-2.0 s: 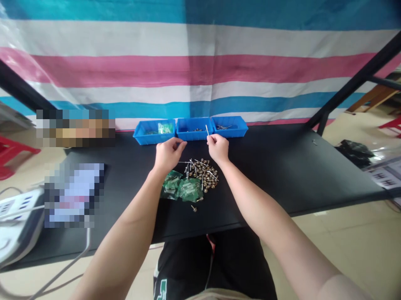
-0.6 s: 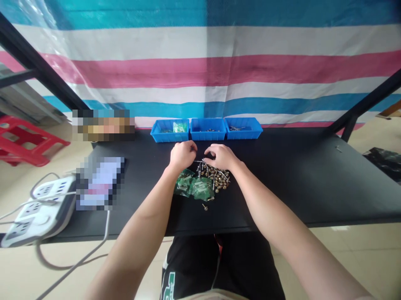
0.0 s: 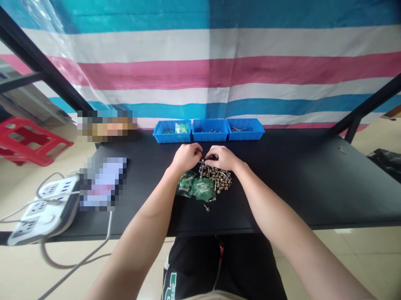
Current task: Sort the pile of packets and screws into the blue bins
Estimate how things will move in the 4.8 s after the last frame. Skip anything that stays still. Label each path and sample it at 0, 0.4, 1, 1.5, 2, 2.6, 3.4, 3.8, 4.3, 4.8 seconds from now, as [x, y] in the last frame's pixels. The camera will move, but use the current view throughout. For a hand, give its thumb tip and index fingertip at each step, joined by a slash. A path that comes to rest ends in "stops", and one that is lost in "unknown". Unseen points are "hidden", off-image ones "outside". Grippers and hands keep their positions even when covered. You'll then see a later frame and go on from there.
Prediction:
small metal screw: hidden [205, 161] [208, 149] [208, 149] [207, 149] [203, 142] hidden hidden hidden hidden
left hand: [198, 154]/[202, 153] [198, 154]/[203, 154] [206, 153]/[211, 146] [209, 151]/[209, 151] [207, 151]/[206, 150] [202, 147]/[200, 144] [201, 150]/[201, 147] [205, 154]/[206, 149] [208, 163]/[209, 157] [202, 159]/[207, 159]
right hand: [206, 162]/[205, 161] [207, 163]/[205, 163] [207, 149]/[208, 151] [206, 147]/[209, 155] [206, 147]/[207, 150] [205, 151]/[201, 140] [210, 145]/[217, 128] [212, 147]/[217, 130] [209, 159]/[210, 152] [211, 164]/[210, 163]

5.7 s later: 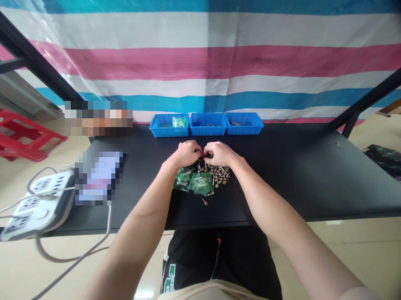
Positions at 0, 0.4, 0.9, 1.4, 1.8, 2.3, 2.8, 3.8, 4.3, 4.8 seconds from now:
small metal screw: hidden [203, 158] [206, 145] [207, 141] [210, 138] hidden hidden hidden hidden hidden
small metal screw: hidden hidden hidden hidden hidden hidden hidden [201, 156] [202, 153] [206, 143]
left hand: [199, 152]/[203, 156] [198, 152]/[201, 157] [205, 147]/[207, 148] [206, 142]/[208, 135] [208, 145]/[213, 136] [196, 137]/[190, 117] [199, 142]/[197, 121] [197, 149]/[197, 152] [198, 147]/[199, 150] [204, 144]/[206, 142]
right hand: [207, 159]/[206, 158] [206, 159]/[206, 160] [206, 145]/[208, 149] [205, 139]/[210, 147] [207, 135]/[212, 145] [213, 127]/[206, 144] [211, 132]/[204, 147] [204, 157]/[202, 157] [205, 154]/[205, 156] [208, 143]/[208, 146]

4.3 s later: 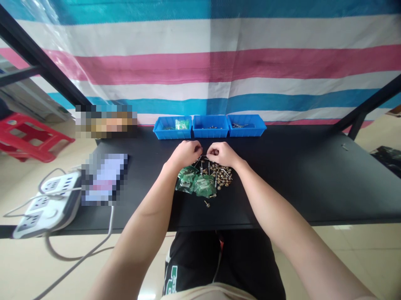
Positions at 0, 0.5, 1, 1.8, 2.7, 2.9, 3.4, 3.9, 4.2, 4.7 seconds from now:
small metal screw: [204, 155] [208, 145] [207, 148] [212, 139] hidden hidden hidden hidden hidden hidden
left hand: [200, 149]/[202, 152] [206, 146]/[208, 144] [203, 146]/[206, 148] [208, 148]/[216, 137] [205, 144]/[200, 119] [206, 145]/[201, 124] [206, 145]/[202, 127] [201, 142]/[203, 135] [198, 143]/[201, 146] [198, 142]/[197, 146]
right hand: [208, 156]/[208, 158] [210, 145]/[210, 148] [207, 150]/[209, 151] [210, 140]/[211, 144] [210, 137]/[210, 147] [209, 138]/[210, 148] [208, 140]/[210, 149] [207, 151]/[207, 152] [206, 159]/[205, 156] [206, 161]/[199, 159]

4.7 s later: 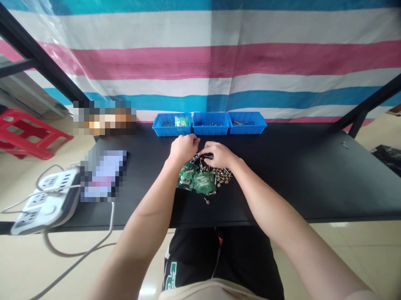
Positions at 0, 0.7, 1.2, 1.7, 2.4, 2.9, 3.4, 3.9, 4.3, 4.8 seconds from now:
small metal screw: hidden hidden [201, 161] [204, 149] [208, 141] [207, 139] [207, 138] [202, 138] [201, 139] [212, 126]
left hand: [197, 140]/[196, 144] [198, 147]/[198, 149] [199, 152]/[201, 152] [201, 152]/[201, 153] [205, 144]/[205, 142] [207, 141]/[207, 144] [204, 138]/[201, 139] [206, 141]/[201, 135] [205, 143]/[202, 135] [200, 142]/[199, 135]
right hand: [206, 158]/[198, 157] [205, 161]/[199, 162] [205, 162]/[201, 163] [205, 150]/[203, 148] [206, 140]/[209, 138] [206, 140]/[208, 139] [206, 141]/[208, 140] [206, 147]/[201, 138] [205, 148]/[200, 140] [212, 141]/[211, 124]

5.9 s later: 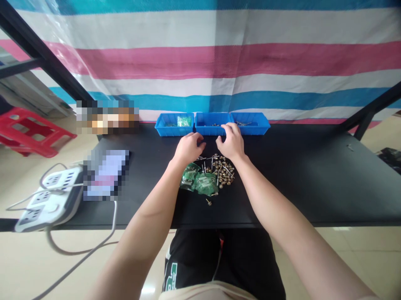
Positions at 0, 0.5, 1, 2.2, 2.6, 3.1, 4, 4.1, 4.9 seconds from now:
short silver screw: hidden hidden hidden [210, 140] [211, 140] [211, 136] [201, 127] hidden hidden
long silver screw: hidden hidden [200, 158] [213, 142] [213, 143] [214, 141] [213, 144] [213, 145] [225, 126]
left hand: [203, 144]/[203, 141] [193, 140]/[198, 138] [195, 140]/[199, 139] [208, 140]/[208, 142] [209, 140]/[206, 143] [207, 141]/[212, 134] [198, 132]/[200, 125] [199, 133]/[200, 124] [210, 145]/[211, 127]
right hand: [219, 138]/[220, 126] [203, 159]/[200, 155] [204, 157]/[201, 159] [212, 135]/[215, 148] [208, 140]/[212, 145] [212, 135]/[213, 144] [210, 136]/[210, 144] [210, 136]/[210, 144] [230, 124]/[232, 126]

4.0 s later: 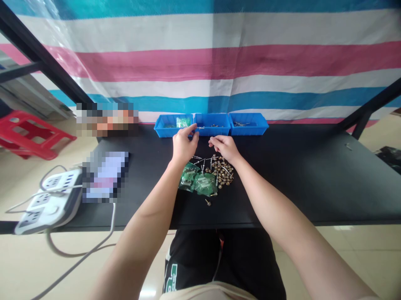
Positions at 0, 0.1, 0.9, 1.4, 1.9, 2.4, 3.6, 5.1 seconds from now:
long silver screw: [212, 145] [212, 145] [224, 127] [240, 123] hidden hidden hidden hidden
long silver screw: hidden hidden hidden hidden hidden hidden [210, 145] [214, 134]
left hand: [197, 132]/[199, 126] [198, 134]/[199, 125] [209, 145]/[210, 128] [209, 147]/[211, 144] [206, 147]/[207, 148] [199, 147]/[202, 148] [210, 142]/[206, 151] [214, 146]/[214, 146]
right hand: [209, 137]/[209, 145] [209, 137]/[209, 144] [229, 125]/[231, 126] [248, 123]/[248, 122] [220, 136]/[221, 128] [203, 165]/[205, 159] [208, 143]/[214, 151] [211, 133]/[212, 136]

